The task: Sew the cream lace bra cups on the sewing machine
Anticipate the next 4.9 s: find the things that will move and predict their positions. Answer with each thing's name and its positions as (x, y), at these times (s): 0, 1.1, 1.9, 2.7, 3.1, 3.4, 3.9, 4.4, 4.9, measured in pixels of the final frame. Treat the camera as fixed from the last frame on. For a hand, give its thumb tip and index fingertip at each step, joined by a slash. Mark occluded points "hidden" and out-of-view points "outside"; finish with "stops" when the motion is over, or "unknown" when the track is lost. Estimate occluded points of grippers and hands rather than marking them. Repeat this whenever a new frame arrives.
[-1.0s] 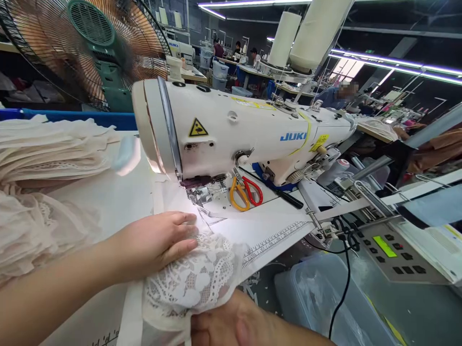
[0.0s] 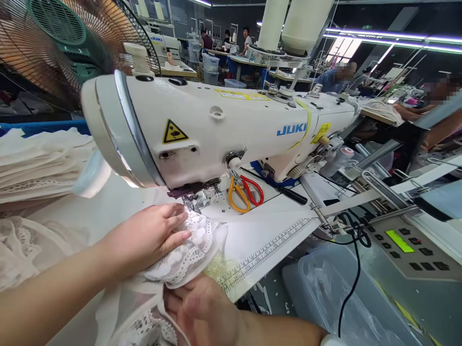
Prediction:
cream lace bra piece: (159, 281) (158, 302) (153, 279) (141, 255) (141, 250) (133, 261) (155, 264) (162, 253) (162, 252)
left hand: (189, 231)/(187, 220) (185, 268)/(195, 272) (175, 246)/(196, 243) (160, 212)/(182, 214) (166, 226)/(172, 230) (168, 224)/(160, 232) (153, 244)/(172, 225) (159, 230)/(179, 211) (164, 226)/(180, 210)
right hand: (178, 316)/(144, 267) (220, 250)/(206, 249) (217, 247)/(197, 233) (197, 242)/(191, 218) (205, 236)/(200, 230) (185, 299)/(184, 246) (191, 263)/(186, 259) (198, 243)/(191, 232) (203, 239)/(197, 236)

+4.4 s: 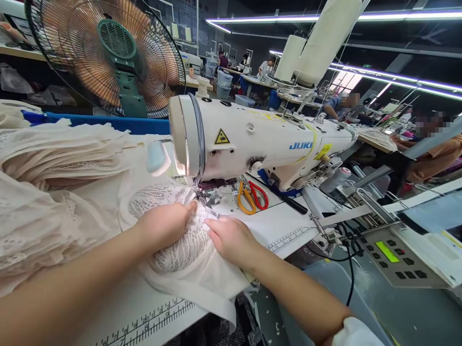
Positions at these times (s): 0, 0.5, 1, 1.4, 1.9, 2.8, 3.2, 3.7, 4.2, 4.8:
cream lace bra piece: (177, 238) (177, 238) (176, 226) (179, 221) (176, 207) (176, 195) (176, 193) (178, 198) (172, 193) (174, 186)
left hand: (178, 217)/(193, 204) (181, 215)/(194, 204) (187, 203)/(188, 205) (173, 247)/(173, 204) (173, 224)/(169, 189) (173, 199)/(167, 190) unknown
right hand: (210, 233)/(203, 224) (214, 230)/(208, 228) (211, 225)/(209, 224) (226, 241)/(211, 234) (222, 235)/(206, 213) (238, 245)/(220, 238) (238, 247)/(223, 245) (229, 240)/(214, 234) (223, 231)/(207, 218) (223, 236)/(206, 216)

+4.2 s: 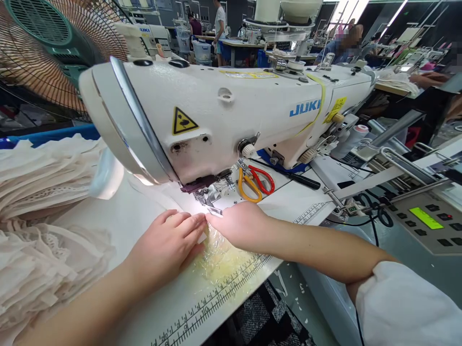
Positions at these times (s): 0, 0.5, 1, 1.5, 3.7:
cream lace bra piece: (160, 202) (160, 193) (152, 189) outside hidden
left hand: (201, 238)/(206, 227) (192, 220)/(195, 217) (180, 196)/(175, 202) (133, 211)/(131, 212) unknown
right hand: (228, 228)/(210, 217) (230, 234)/(207, 215) (229, 238)/(216, 228) (224, 239)/(212, 229) outside

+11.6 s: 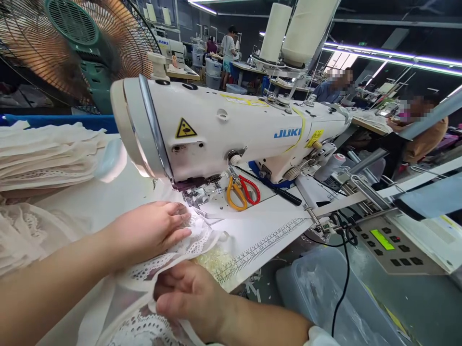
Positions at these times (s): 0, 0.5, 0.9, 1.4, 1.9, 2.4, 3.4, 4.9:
cream lace bra piece: (155, 274) (150, 267) (140, 269) (135, 273) (136, 259) (137, 246) (130, 237) (158, 242)
right hand: (136, 339)/(143, 298) (128, 325)/(138, 282) (147, 288)/(118, 314) (220, 246)/(208, 246) (216, 242)/(203, 237) (199, 236)/(192, 217) (195, 252)/(193, 244) (191, 245)/(192, 224)

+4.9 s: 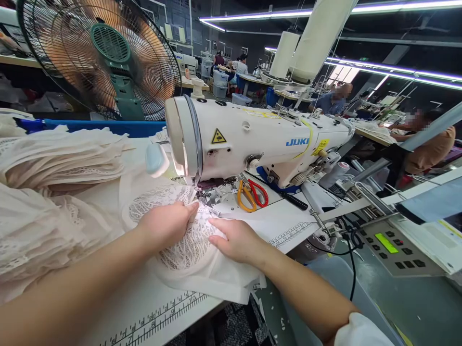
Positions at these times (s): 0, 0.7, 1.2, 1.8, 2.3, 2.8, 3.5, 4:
cream lace bra piece: (177, 235) (177, 226) (181, 220) (180, 207) (177, 201) (180, 197) (177, 197) (173, 191)
left hand: (185, 215)/(193, 206) (181, 201)/(185, 201) (173, 241)/(174, 204) (166, 212)/(165, 186) (165, 200)/(159, 183) unknown
right hand: (208, 239)/(206, 221) (205, 233)/(206, 215) (225, 235)/(212, 229) (223, 234)/(206, 210) (227, 234)/(208, 219) (232, 237)/(215, 232) (232, 240)/(213, 233) (225, 230)/(205, 216)

